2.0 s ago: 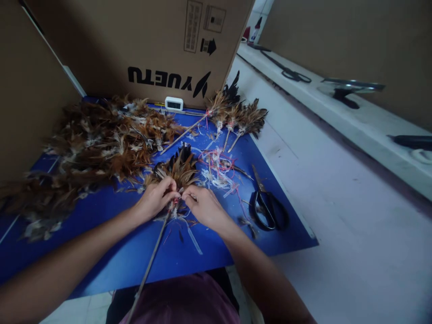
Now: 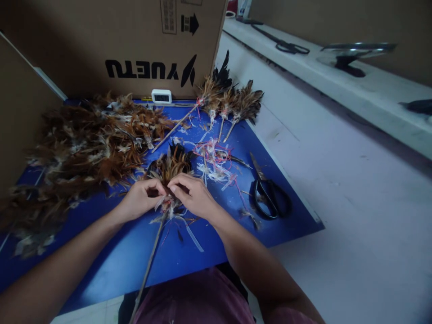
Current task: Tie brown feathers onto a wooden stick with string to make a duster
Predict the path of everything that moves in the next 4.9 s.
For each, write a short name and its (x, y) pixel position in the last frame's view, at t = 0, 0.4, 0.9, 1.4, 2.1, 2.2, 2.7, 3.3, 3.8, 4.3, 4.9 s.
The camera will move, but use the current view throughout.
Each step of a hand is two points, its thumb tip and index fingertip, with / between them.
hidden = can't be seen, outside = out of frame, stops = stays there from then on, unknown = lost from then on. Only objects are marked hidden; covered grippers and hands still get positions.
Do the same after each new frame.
left hand: (170, 198)/(164, 198) (168, 198)/(171, 198) (163, 203)/(170, 203) (163, 204)/(170, 204) (154, 200)/(159, 199) (153, 199)/(158, 199) (150, 195)/(155, 197) (150, 194)/(155, 196) (163, 189)/(161, 191) (168, 196)/(164, 196) (164, 195)/(167, 194)
right hand: (174, 188)/(168, 191) (178, 190)/(169, 187) (175, 191)/(169, 193) (176, 190)/(169, 191) (177, 195)/(170, 199) (177, 196)/(171, 199) (181, 198)/(177, 198) (182, 196)/(179, 198) (182, 196)/(180, 197) (176, 197)/(173, 200) (172, 198)/(172, 203)

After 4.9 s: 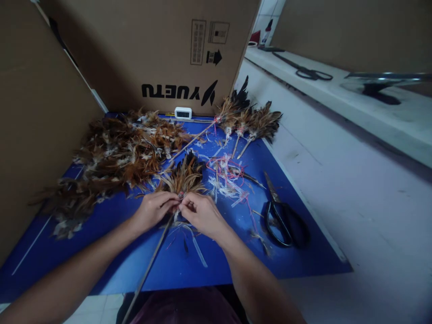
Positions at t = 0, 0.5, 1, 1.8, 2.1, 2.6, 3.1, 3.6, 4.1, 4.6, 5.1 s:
feather duster on wooden stick: (175, 209) (174, 210) (176, 209) (176, 208) (176, 210) (177, 208) (178, 209) (178, 207) (177, 204) (179, 198) (163, 187)
left hand: (176, 202)/(179, 202) (176, 203)/(181, 203) (176, 203)/(180, 204) (175, 202)/(173, 202) (173, 202)/(175, 202) (175, 201)/(177, 202) (174, 200)/(177, 200) (173, 200)/(174, 202) (172, 197)/(171, 200) (181, 205)/(174, 199) (165, 185)/(163, 192)
right hand: (183, 206)/(182, 211) (181, 203)/(178, 207) (184, 199)/(178, 200) (183, 198)/(177, 197) (182, 195)/(175, 192) (182, 195)/(176, 194) (182, 194)/(177, 196) (187, 198)/(183, 199) (190, 198)/(185, 200) (199, 187)/(193, 185) (207, 182)/(203, 180)

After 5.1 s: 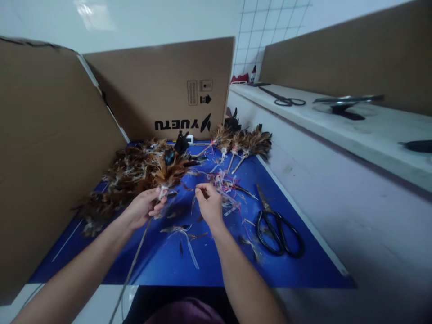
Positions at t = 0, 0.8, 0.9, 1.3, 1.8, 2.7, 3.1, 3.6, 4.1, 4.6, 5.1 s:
feather duster on wooden stick: (163, 192) (144, 173) (143, 174) (132, 176) (131, 172) (137, 175) (135, 177) (148, 180) (149, 183) (144, 180) (149, 179)
left hand: (164, 190)/(163, 197) (145, 177)/(156, 174) (147, 182)/(155, 178) (138, 181)/(142, 179) (136, 177)/(141, 175) (139, 182)/(145, 180) (138, 183)/(145, 180) (148, 188)/(156, 188) (149, 190)/(159, 191) (144, 186)/(154, 185) (128, 196)/(137, 194)
right hand: (198, 189)/(195, 189) (153, 235)/(149, 233) (152, 234)/(147, 235) (175, 258)/(166, 238) (177, 215)/(173, 204) (207, 281)/(192, 253) (195, 198)/(194, 196) (178, 194)/(180, 197) (165, 190)/(174, 188) (148, 205)/(150, 212) (146, 214)/(152, 211)

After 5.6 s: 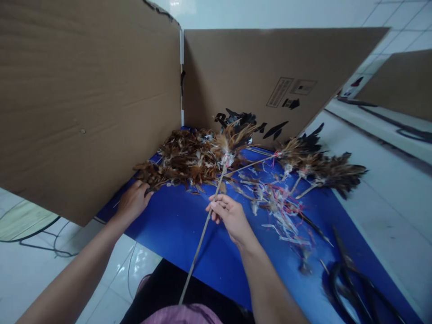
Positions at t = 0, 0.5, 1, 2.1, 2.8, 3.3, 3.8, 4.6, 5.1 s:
feather duster on wooden stick: (225, 167) (224, 168) (220, 167) (229, 164) (255, 168) (251, 170) (251, 169) (261, 165) (268, 165)
brown feather tuft with white base: hidden hidden hidden hidden hidden hidden hidden (229, 134) (237, 157)
left hand: (153, 192)/(150, 191) (155, 187)/(154, 189) (159, 179)/(156, 171) (155, 158)/(156, 156) (180, 156)/(176, 152) (176, 147)/(170, 141) unknown
right hand: (210, 202)/(210, 201) (210, 203)/(210, 201) (208, 204)/(208, 203) (215, 203)/(214, 202) (233, 208)/(232, 205) (232, 207)/(231, 206) (232, 205)/(231, 207) (236, 206)/(233, 205) (241, 206)/(237, 203)

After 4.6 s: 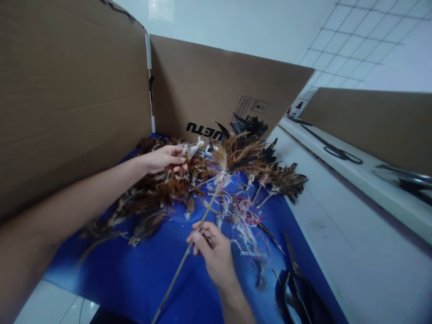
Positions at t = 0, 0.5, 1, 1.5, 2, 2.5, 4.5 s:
brown feather tuft with white base: (191, 150) (201, 173) hidden hidden hidden hidden hidden
left hand: (188, 161)/(186, 161) (199, 175)/(194, 177) (155, 180)/(159, 181) (120, 235)/(130, 214) (131, 171)/(130, 168) (143, 173)/(142, 170) (155, 139)/(154, 140)

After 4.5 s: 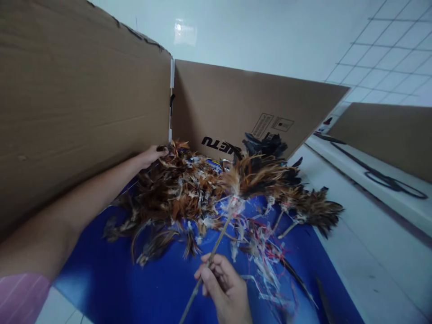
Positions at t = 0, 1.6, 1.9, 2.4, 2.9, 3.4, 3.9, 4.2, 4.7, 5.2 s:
feather duster on wooden stick: (234, 209) (232, 210) (226, 209) (226, 210) (227, 210) (240, 211) (248, 212) (247, 212) (243, 212) (239, 211)
small brown feather tuft: hidden hidden hidden hidden hidden hidden hidden (188, 180) (184, 172) hidden
left hand: (172, 153)/(171, 153) (179, 152)/(180, 150) (172, 160)/(175, 157) (161, 176)/(163, 174) (161, 187)/(159, 187) (162, 191)/(161, 186) (187, 197)/(192, 195) (189, 182)/(187, 184) (187, 173)/(188, 174) (176, 188)/(176, 181)
right hand: (205, 265)/(201, 262) (202, 263)/(199, 262) (198, 267)/(196, 265) (198, 269)/(197, 264) (198, 269)/(197, 265) (206, 267)/(205, 262) (212, 262)/(210, 256) (212, 265)/(208, 259) (209, 264)/(207, 259) (206, 266)/(204, 259)

